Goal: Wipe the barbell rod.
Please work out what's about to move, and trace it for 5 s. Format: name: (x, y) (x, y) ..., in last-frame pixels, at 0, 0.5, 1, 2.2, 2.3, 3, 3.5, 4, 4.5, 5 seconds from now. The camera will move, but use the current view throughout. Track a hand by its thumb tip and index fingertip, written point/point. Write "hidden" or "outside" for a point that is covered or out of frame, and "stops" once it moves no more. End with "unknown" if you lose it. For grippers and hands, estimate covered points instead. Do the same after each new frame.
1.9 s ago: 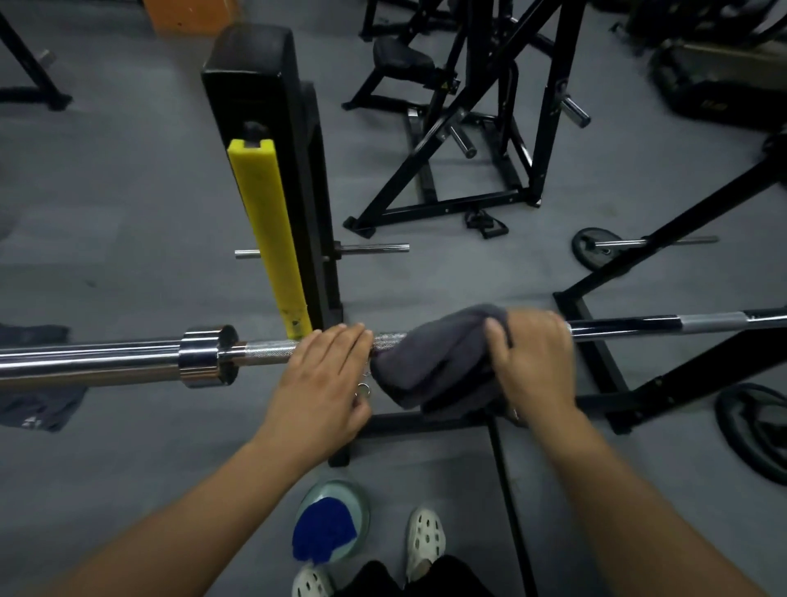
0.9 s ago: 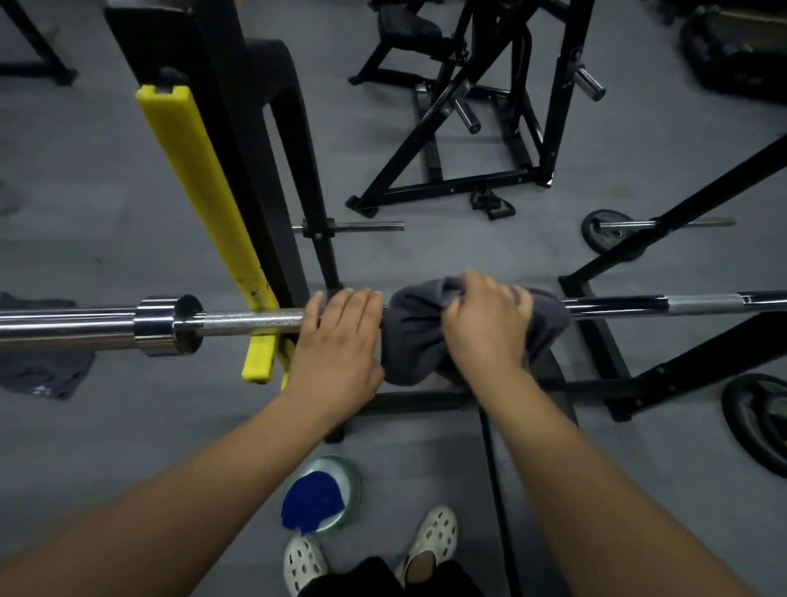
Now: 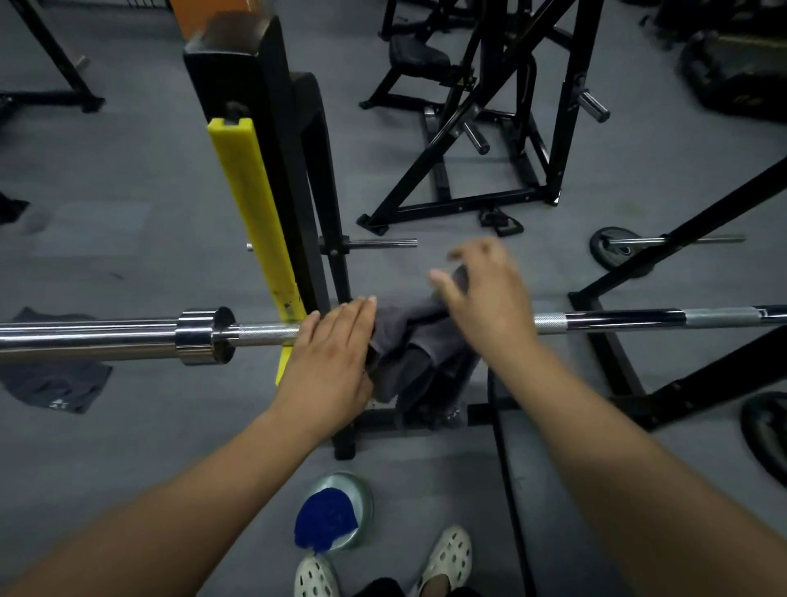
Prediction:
dark gray towel: (424, 351) (482, 343) (563, 340) (643, 343) (658, 340) (690, 315) (744, 330) (776, 321) outside outside
left hand: (361, 378)/(365, 301) (420, 372)/(426, 298) (515, 362)/(518, 293) (595, 349)/(615, 282) (597, 346)/(619, 277) (638, 341)/(643, 277) (674, 348)/(675, 293) (726, 344)/(742, 293) (769, 335)/(772, 285) outside
right hand: (430, 280)/(447, 263) (477, 353)/(501, 311) (583, 310)/(586, 288) (666, 291)/(672, 301) (689, 290)/(689, 293) (701, 324)/(697, 288) (764, 297)/(762, 292) outside outside outside

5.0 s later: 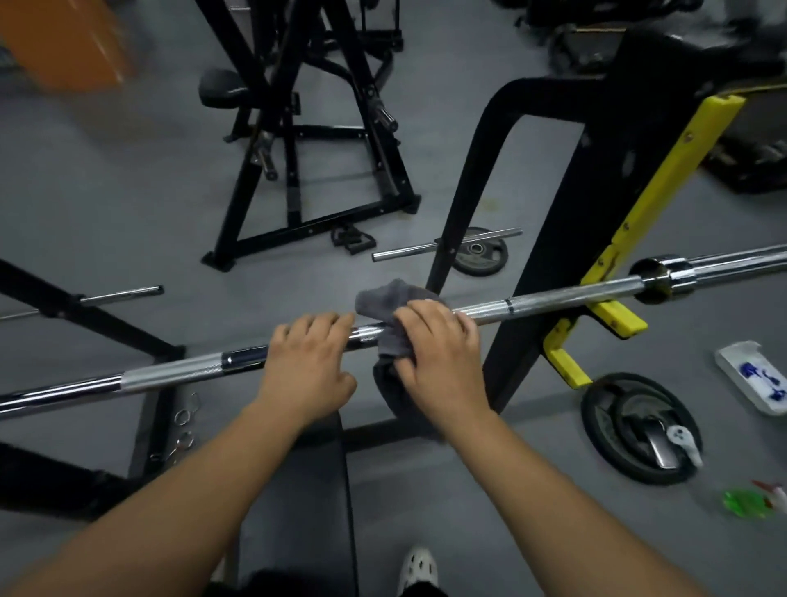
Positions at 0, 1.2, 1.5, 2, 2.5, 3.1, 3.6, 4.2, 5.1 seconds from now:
dark gray towel: (396, 335) (490, 346) (537, 312) (552, 335) (528, 344) (510, 366) (468, 349) (447, 350) (422, 337)
left hand: (344, 380)/(343, 321) (458, 362)/(452, 301) (453, 365)/(453, 299) (450, 365)/(451, 301) (453, 367)/(453, 301) (450, 373)/(451, 304) (435, 357)/(455, 287) (427, 345)/(444, 351) (419, 340)/(412, 285)
right hand: (402, 355)/(401, 324) (492, 317)/(488, 287) (544, 301)/(550, 283) (557, 311)/(571, 304) (599, 285)/(555, 280) (543, 333)/(534, 329) (492, 311)/(465, 311) (467, 326)/(442, 321) (500, 338)/(473, 317)

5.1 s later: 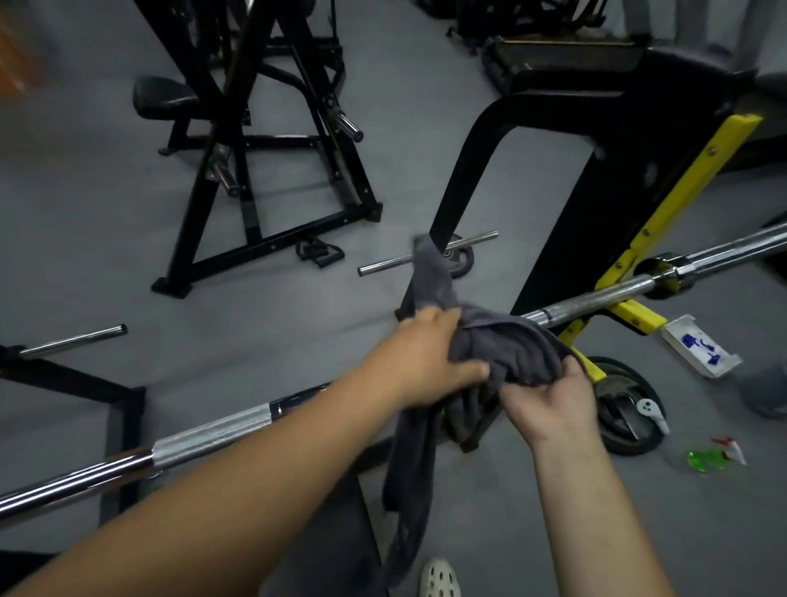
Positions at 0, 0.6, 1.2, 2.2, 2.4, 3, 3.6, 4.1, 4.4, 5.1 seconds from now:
dark gray towel: (473, 357) (423, 376) (162, 466) outside outside outside outside hidden hidden hidden
left hand: (482, 362)/(457, 305) (346, 420)/(345, 358) (92, 551)/(57, 461) outside outside outside outside unknown
right hand: (548, 349)/(519, 331) (399, 415)/(400, 327) (137, 499)/(144, 415) outside outside outside outside unknown

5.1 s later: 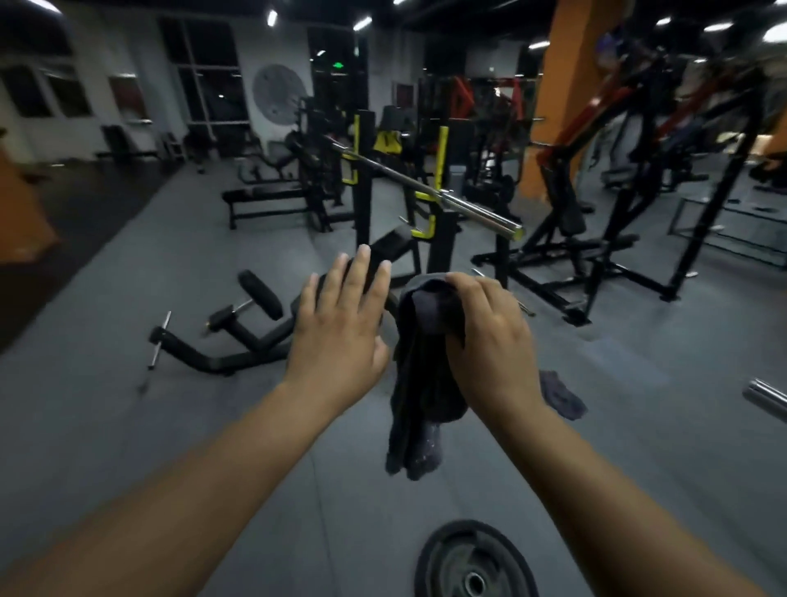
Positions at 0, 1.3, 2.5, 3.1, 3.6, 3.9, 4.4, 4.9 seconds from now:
dark gray towel: (425, 369) (348, 187) (405, 191) (416, 194) stops
left hand: (377, 338)/(380, 262) (347, 179)/(350, 151) (399, 192)/(411, 174) (406, 192)/(418, 175) (407, 193)/(417, 175) (407, 190)/(417, 173) (405, 191)/(417, 177) (402, 186)/(415, 174)
right hand: (458, 326)/(451, 280) (367, 173)/(365, 158) (413, 187)/(415, 179) (418, 191)/(427, 183) (417, 192)/(426, 179) (420, 192)/(427, 184) (413, 190)/(421, 182) (415, 196)/(426, 185)

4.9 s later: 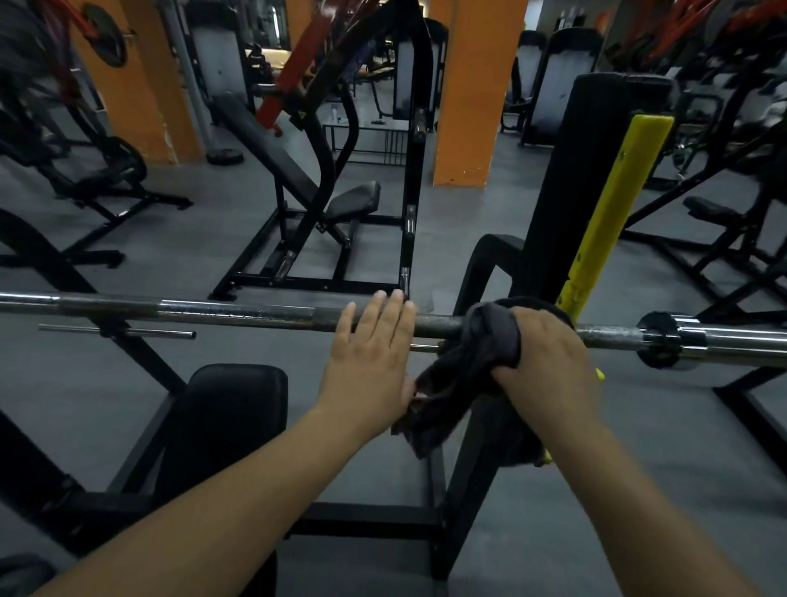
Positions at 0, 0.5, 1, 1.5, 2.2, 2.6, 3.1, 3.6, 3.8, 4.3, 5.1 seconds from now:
dark gray towel: (480, 375) (450, 373) (434, 368) (475, 376) (453, 348) (468, 362) (465, 343) (466, 353) (443, 357) (480, 358) (374, 359)
left hand: (411, 364)/(407, 295) (372, 380)/(388, 305) (384, 379)/(377, 308) (372, 382)/(379, 308) (370, 380)/(377, 308) (370, 380)/(376, 310) (369, 377)/(375, 310) (370, 381)/(378, 306) (378, 371)/(380, 297) (314, 364)/(324, 290) (308, 364)/(311, 298)
right hand: (499, 370)/(508, 319) (445, 364)/(454, 321) (396, 355)/(399, 318) (476, 326)/(457, 288) (453, 346)/(464, 294) (474, 343)/(495, 282) (465, 343)/(483, 307) (451, 333)/(480, 296) (450, 333)/(477, 307) (492, 348)/(531, 287) (372, 351)/(371, 301)

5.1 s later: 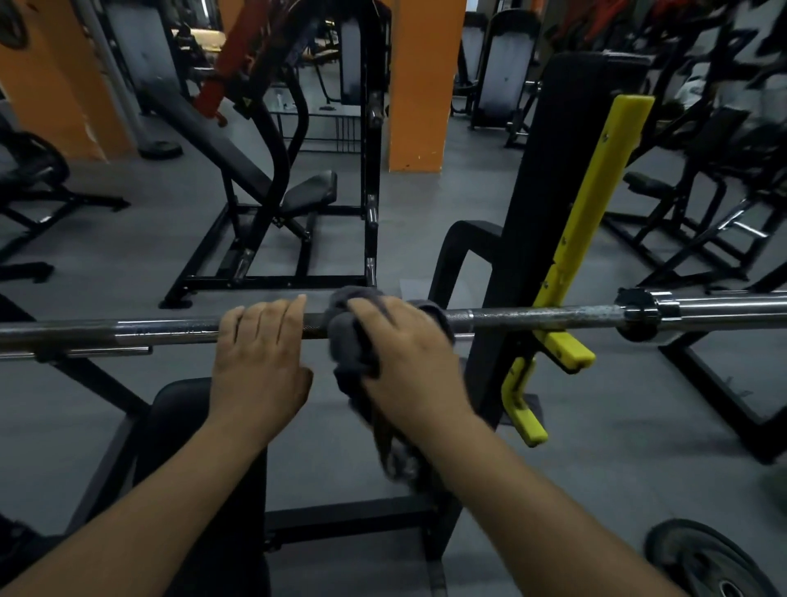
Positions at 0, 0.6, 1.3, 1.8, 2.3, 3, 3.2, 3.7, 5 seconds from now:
dark gray towel: (369, 363) (365, 370) (417, 377) (354, 370) (297, 377) (306, 379) (279, 379) (289, 371) (172, 391)
left hand: (294, 374)/(290, 304) (289, 372)/(293, 305) (290, 372)/(289, 301) (232, 389)/(230, 305) (203, 394)/(199, 310) (196, 390)/(189, 306) (212, 386)/(193, 307) (150, 398)/(161, 313) (94, 401)/(76, 315)
right hand: (365, 355)/(360, 302) (355, 322)/(355, 298) (433, 353)/(444, 292) (336, 367)/(346, 304) (247, 373)/(250, 313) (309, 368)/(321, 313) (230, 380)/(230, 311) (290, 376)/(289, 303) (173, 386)/(165, 317)

